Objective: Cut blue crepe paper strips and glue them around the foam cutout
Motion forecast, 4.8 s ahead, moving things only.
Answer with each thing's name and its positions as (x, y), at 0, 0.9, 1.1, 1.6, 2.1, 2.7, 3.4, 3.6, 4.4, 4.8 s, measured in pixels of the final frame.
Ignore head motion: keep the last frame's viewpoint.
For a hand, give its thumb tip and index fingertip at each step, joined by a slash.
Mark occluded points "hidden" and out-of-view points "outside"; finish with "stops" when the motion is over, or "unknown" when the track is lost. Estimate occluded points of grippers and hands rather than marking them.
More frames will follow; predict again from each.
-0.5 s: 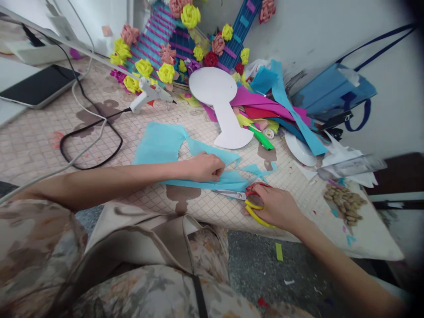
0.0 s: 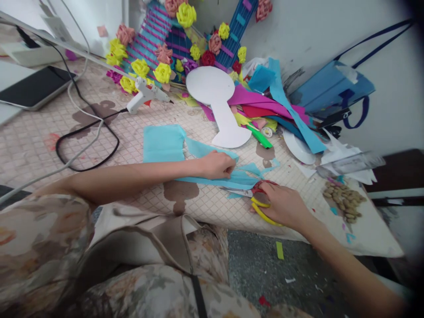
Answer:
red and yellow scissors: (254, 196) (252, 196) (252, 196) (253, 195) (252, 195) (250, 195) (248, 194) stops
left hand: (226, 176)/(226, 175) (216, 184)/(225, 188) stops
right hand: (251, 206)/(260, 194) (249, 206)/(258, 192) (249, 205)/(257, 191) (250, 204)/(259, 191) (249, 204)/(257, 191) (248, 203)/(255, 190) (245, 203)/(253, 188) stops

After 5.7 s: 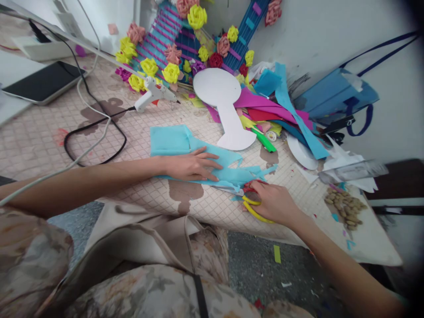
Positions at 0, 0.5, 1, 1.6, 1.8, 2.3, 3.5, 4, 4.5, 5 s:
red and yellow scissors: (246, 195) (246, 195) (243, 195) (242, 194) (241, 194) (241, 195) (239, 193) stops
left hand: (206, 180)/(219, 184) (206, 180)/(218, 184) (206, 180)/(218, 184) (202, 181)/(212, 184) (202, 181)/(213, 184) (202, 181)/(214, 184) (194, 181)/(208, 184) stops
right hand: (243, 205)/(251, 192) (243, 205)/(251, 191) (241, 202)/(248, 190) (239, 204)/(247, 190) (238, 204)/(245, 189) (239, 204)/(246, 190) (236, 203)/(243, 188) (236, 201)/(243, 188) stops

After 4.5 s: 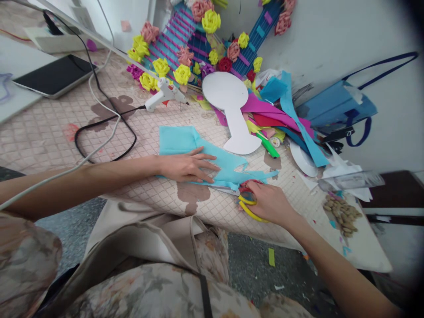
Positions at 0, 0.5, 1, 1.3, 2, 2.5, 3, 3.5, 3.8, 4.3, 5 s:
red and yellow scissors: (242, 196) (242, 196) (239, 195) (238, 194) (236, 193) (236, 193) (235, 193) stops
right hand: (240, 203)/(247, 190) (241, 201)/(247, 190) (237, 203)/(244, 190) (236, 202)/(243, 190) (234, 202)/(239, 188) (233, 203)/(240, 188) (233, 200)/(239, 188) (231, 201)/(238, 187) (232, 200)/(238, 187) stops

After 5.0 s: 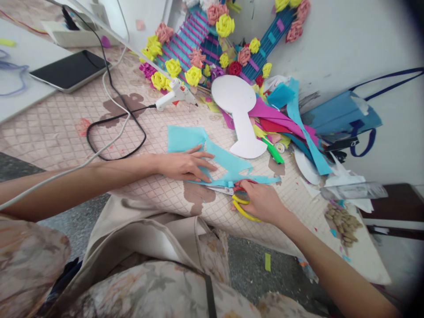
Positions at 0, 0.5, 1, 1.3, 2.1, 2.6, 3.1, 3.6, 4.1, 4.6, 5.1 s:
red and yellow scissors: (236, 195) (235, 194) (233, 195) (232, 195) (230, 195) (227, 194) (226, 193) (222, 193) stops
light blue crepe paper sheet: (209, 152) (209, 152) (208, 151) (208, 151) (209, 151) (208, 151) (208, 151) (206, 152) (205, 150) (202, 151) (199, 152)
left hand: (199, 182)/(210, 187) (200, 182)/(210, 186) (200, 182)/(210, 187) (200, 182)/(211, 186) (200, 181)/(211, 186) (190, 178)/(202, 184) (190, 178)/(202, 183) (190, 177)/(202, 183) (189, 177)/(200, 182) (184, 177)/(193, 183) (183, 176)/(193, 182)
right hand: (234, 202)/(239, 189) (233, 202)/(239, 189) (231, 201)/(236, 189) (229, 203)/(236, 188) (227, 204)/(234, 189) (224, 203)/(232, 188) (223, 201)/(232, 188) (221, 199)/(228, 188) stops

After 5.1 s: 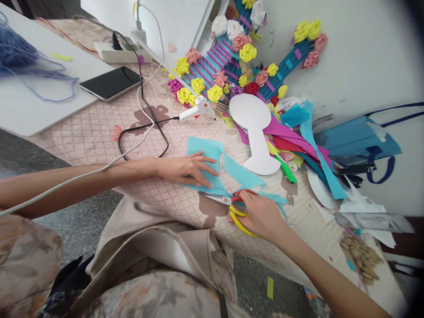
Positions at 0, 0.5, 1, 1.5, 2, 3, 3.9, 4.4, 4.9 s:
red and yellow scissors: (233, 206) (229, 204) (229, 203) (225, 202) (224, 201) (218, 199) (216, 200) (259, 197) (229, 163)
light blue crepe paper sheet: (218, 165) (216, 166) (216, 165) (215, 164) (215, 164) (215, 164) (215, 164) (215, 173) (213, 171)
narrow blue crepe paper strip: hidden hidden hidden hidden hidden hidden hidden (216, 199) (222, 208)
left hand: (201, 187)/(210, 193) (196, 184)/(203, 191) (196, 185)/(203, 191) (196, 186)/(204, 191) (191, 182)/(193, 187) (192, 180)/(194, 187) (191, 180)/(194, 186) (207, 189)/(210, 187) (208, 207)/(205, 211)
right hand: (232, 212)/(240, 202) (228, 209)/(236, 199) (225, 209)/(235, 197) (222, 207)/(232, 197) (219, 207)/(230, 195) (213, 206)/(225, 192) (212, 207)/(223, 194) (252, 203)/(257, 195) (227, 167)/(231, 157)

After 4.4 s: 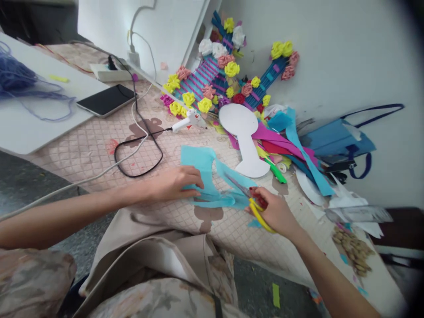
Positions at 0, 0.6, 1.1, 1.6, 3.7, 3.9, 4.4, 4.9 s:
red and yellow scissors: (252, 199) (223, 168) (225, 172) (222, 168) hidden (339, 173) (294, 185) (302, 180)
light blue crepe paper sheet: (209, 179) (207, 177) (207, 177) (207, 178) hidden (320, 176) (299, 174) (299, 174)
narrow blue crepe paper strip: (211, 204) (217, 212) (214, 217) (217, 220) (278, 152) (255, 157) (249, 168) (236, 164)
left hand: (201, 195)/(204, 193) (203, 212)/(201, 216) (196, 218)/(198, 222) (202, 229)/(200, 234) (295, 149)/(281, 152) (274, 157)/(261, 157) (224, 160)/(215, 160) (218, 154)/(210, 156)
right hand: (246, 206)/(250, 197) (220, 172)/(224, 163) (223, 177)/(224, 167) (229, 173)/(225, 164) unknown

